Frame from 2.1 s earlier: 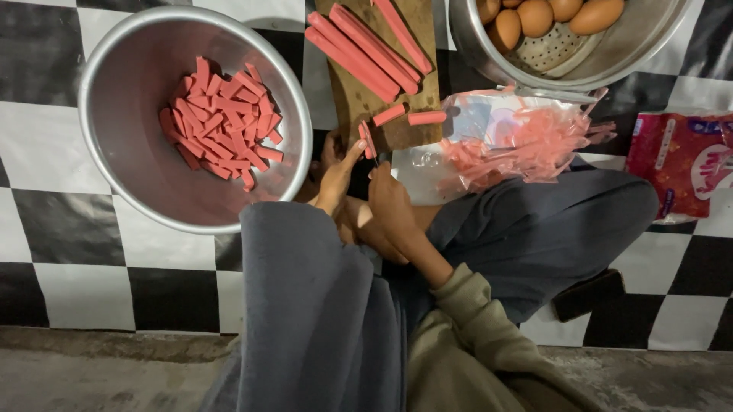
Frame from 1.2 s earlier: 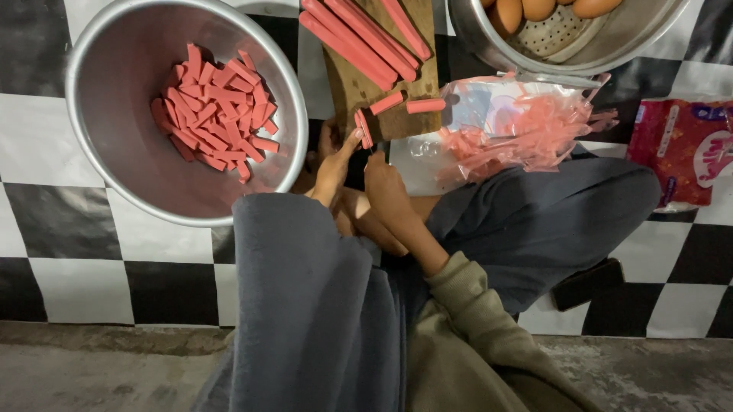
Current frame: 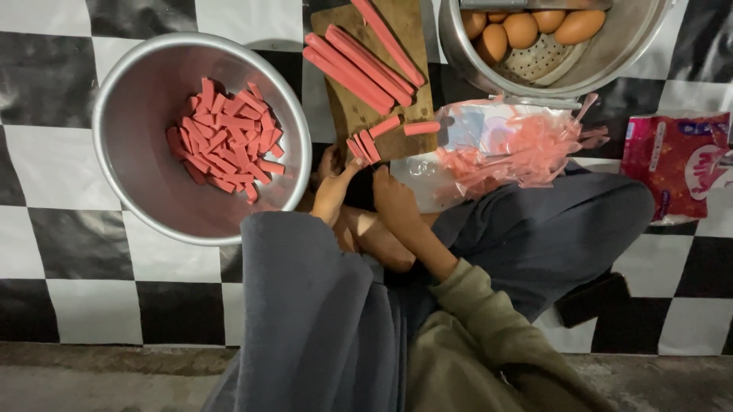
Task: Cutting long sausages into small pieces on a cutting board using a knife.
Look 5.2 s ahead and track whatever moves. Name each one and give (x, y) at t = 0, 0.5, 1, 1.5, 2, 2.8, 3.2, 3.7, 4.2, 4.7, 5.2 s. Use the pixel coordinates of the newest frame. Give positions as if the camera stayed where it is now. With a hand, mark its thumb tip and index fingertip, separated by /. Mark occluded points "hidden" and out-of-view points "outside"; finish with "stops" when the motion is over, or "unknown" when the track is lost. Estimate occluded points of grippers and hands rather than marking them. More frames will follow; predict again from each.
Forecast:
small kitchen knife: (373, 167) (399, 154) (443, 159) (443, 148) (443, 147) (424, 151) (412, 157) (393, 152) (387, 150) stops
short pink sausage piece: (363, 148) (360, 148) (325, 155) (286, 134) hidden hidden hidden hidden hidden hidden hidden
short pink sausage piece: (385, 126) (385, 126) (385, 126) (385, 126) (375, 133) (358, 144) (361, 148) (362, 139) stops
left hand: (369, 138)/(350, 147) (387, 141)/(377, 155) (340, 151)/(323, 147) (286, 164)/(291, 124) (401, 151)/(401, 123) (359, 146)/(363, 139) (357, 154)/(358, 140) (362, 143)/(350, 129) (368, 136)/(357, 124) (366, 135)/(356, 127) (364, 133)/(353, 129)
right hand: (382, 178)/(383, 180) (398, 175)/(405, 162) (448, 187)/(448, 176) (444, 179)/(448, 167) (443, 180)/(445, 167) (434, 181)/(433, 174) (416, 178)/(422, 179) (399, 172)/(404, 170) (396, 173)/(399, 163) (390, 175)/(396, 170) (383, 168)/(394, 174)

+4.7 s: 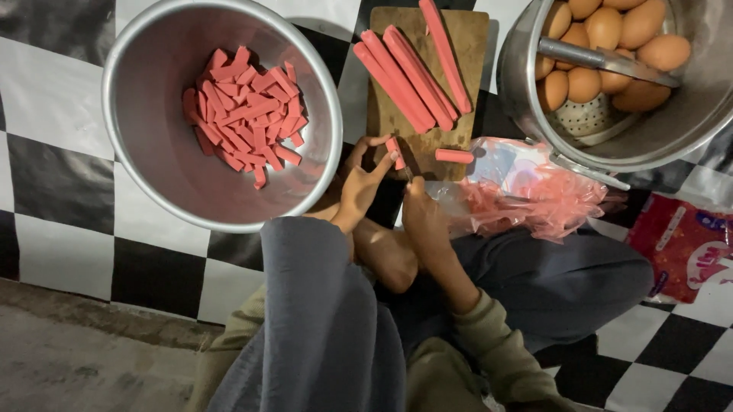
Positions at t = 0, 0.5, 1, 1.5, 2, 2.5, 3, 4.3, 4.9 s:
small kitchen knife: (407, 168) (406, 164) (410, 171) (402, 168) (402, 167) (401, 169) (433, 184) (477, 192) (493, 180)
short pink sausage piece: (454, 156) (454, 156) (454, 156) (454, 156) (454, 156) (454, 156) (454, 156) (454, 156) (411, 159)
left hand: (401, 149)/(391, 137) (399, 147)/(387, 139) (396, 151)/(387, 136) (394, 153)/(387, 137) (389, 150)/(379, 136) (398, 157)/(384, 135) (387, 147)/(388, 118) (448, 141)/(447, 114) (427, 167)/(425, 153)
right hand: (408, 191)/(414, 187) (402, 182)/(410, 189) (410, 197)/(417, 201) (401, 188)/(407, 191) (398, 183)/(409, 194) (396, 183)/(403, 195) (429, 208)/(417, 215) (476, 213)/(451, 214) (489, 201)/(468, 208)

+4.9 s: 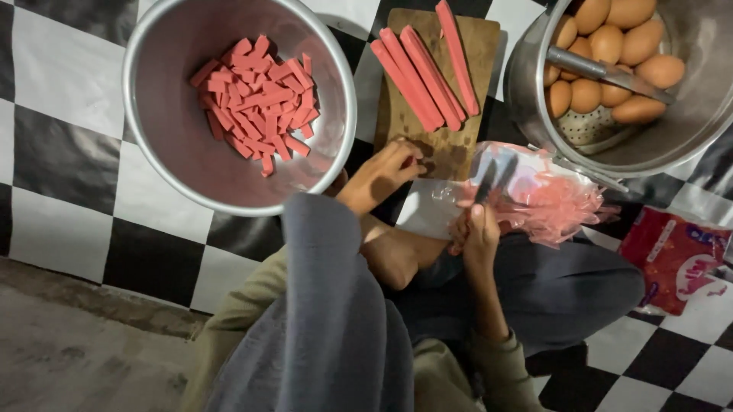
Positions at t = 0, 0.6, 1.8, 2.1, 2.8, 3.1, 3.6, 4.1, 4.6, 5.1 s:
small kitchen knife: (486, 185) (455, 179) (411, 176) (410, 178) (409, 170) (409, 171) (412, 182) (408, 178) (408, 176) (407, 168)
short pink sausage piece: (408, 162) (395, 163) (400, 154) (398, 154) (399, 154) (400, 155) (401, 153) stops
left hand: (425, 169)/(424, 156) (403, 182)/(401, 142) (407, 154)/(380, 135) (405, 153)/(380, 135) (403, 154)/(378, 135) (403, 155)/(379, 135) (397, 154)/(368, 139) (403, 150)/(375, 134) stops
right hand: (481, 204)/(461, 211) (447, 193)/(448, 192) (411, 195)/(418, 184) (413, 196)/(416, 192) (408, 184)/(415, 187) (408, 186)/(416, 192) (415, 205)/(423, 211) (406, 197)/(417, 205) (405, 191)/(420, 189) (406, 184)/(420, 177)

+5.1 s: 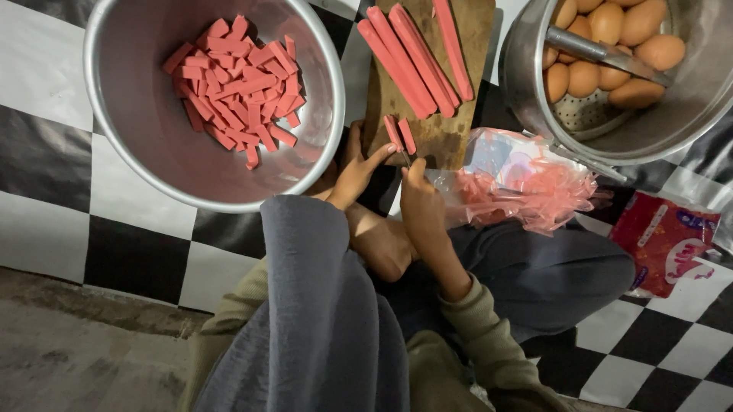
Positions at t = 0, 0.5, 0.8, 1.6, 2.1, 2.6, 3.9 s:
small kitchen knife: (405, 156) (404, 155) (406, 157) (405, 154) (408, 156) (421, 161) (464, 165)
left hand: (403, 140)/(372, 117) (402, 142)/(376, 122) (408, 150)/(375, 120) (404, 146)/(362, 107) (406, 146)/(366, 114) (395, 140)/(371, 103) (251, 88)/(252, 60)
right hand: (404, 172)/(419, 165) (403, 169)/(415, 167) (405, 169)/(418, 161) (403, 168)/(414, 168) (406, 169)/(419, 173) (416, 190)/(430, 179) (455, 187)/(464, 179)

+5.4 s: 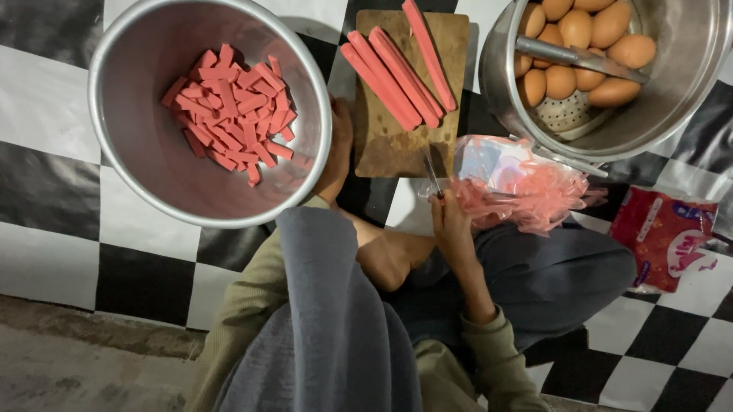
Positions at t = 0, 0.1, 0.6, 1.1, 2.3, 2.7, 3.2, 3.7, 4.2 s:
long pink sausage: (376, 87) (376, 87) (376, 87) (376, 87) (376, 87) (382, 94) (402, 123) (405, 161) (408, 164)
left hand: (323, 120)/(315, 102) (325, 112)/(316, 101) (348, 94)/(323, 82) (335, 120)/(330, 91) (333, 121)/(347, 93) (362, 102)/(366, 44) (390, 113)/(393, 107) (399, 170)/(389, 154) (401, 172)/(389, 155)
right hand: (430, 203)/(439, 193) (430, 203)/(438, 193) (433, 203)/(432, 192) (430, 206)/(434, 194) (431, 202)/(436, 195) (437, 207)/(438, 202) (438, 199)/(434, 203) (428, 224)/(434, 197) (423, 220)/(424, 191)

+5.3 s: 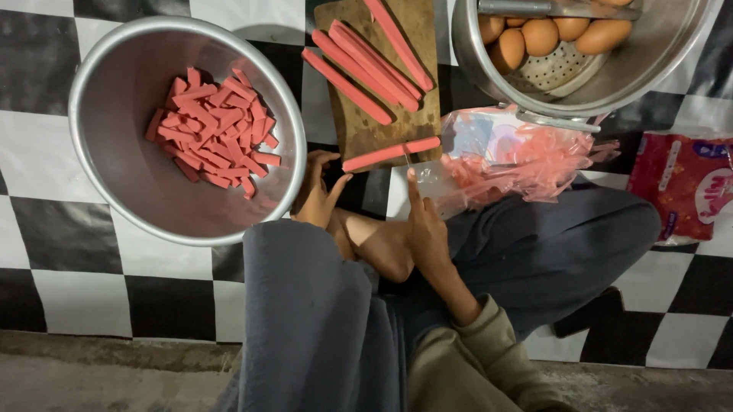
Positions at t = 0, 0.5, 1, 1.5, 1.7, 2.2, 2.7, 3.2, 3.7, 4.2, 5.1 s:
small kitchen knife: (409, 161) (404, 161) (382, 167) (378, 167) (378, 170) (387, 146) (388, 160) (385, 159) (381, 163) (379, 161) (374, 153)
long pink sausage: (391, 153) (386, 157) (370, 160) (369, 159) (369, 160) (363, 164) (368, 156) stops
left hand: (351, 174)/(335, 157) (357, 172)/(344, 157) (362, 171)/(346, 159) (361, 167)/(346, 159) (362, 167)/(347, 156) (363, 172)/(357, 157) (366, 149)/(359, 136) (375, 145)/(331, 141) (380, 149)/(338, 137) (378, 148)/(340, 141) (375, 150)/(342, 144)
right hand: (423, 211)/(410, 174) (415, 214)/(404, 176) (400, 220)/(385, 184) (397, 222)/(385, 185) (400, 215)/(382, 183) (418, 182)/(386, 152) (410, 193)/(390, 168) (408, 194)/(387, 172) (403, 197)/(383, 175) (399, 188)/(374, 167) (400, 181)/(369, 160)

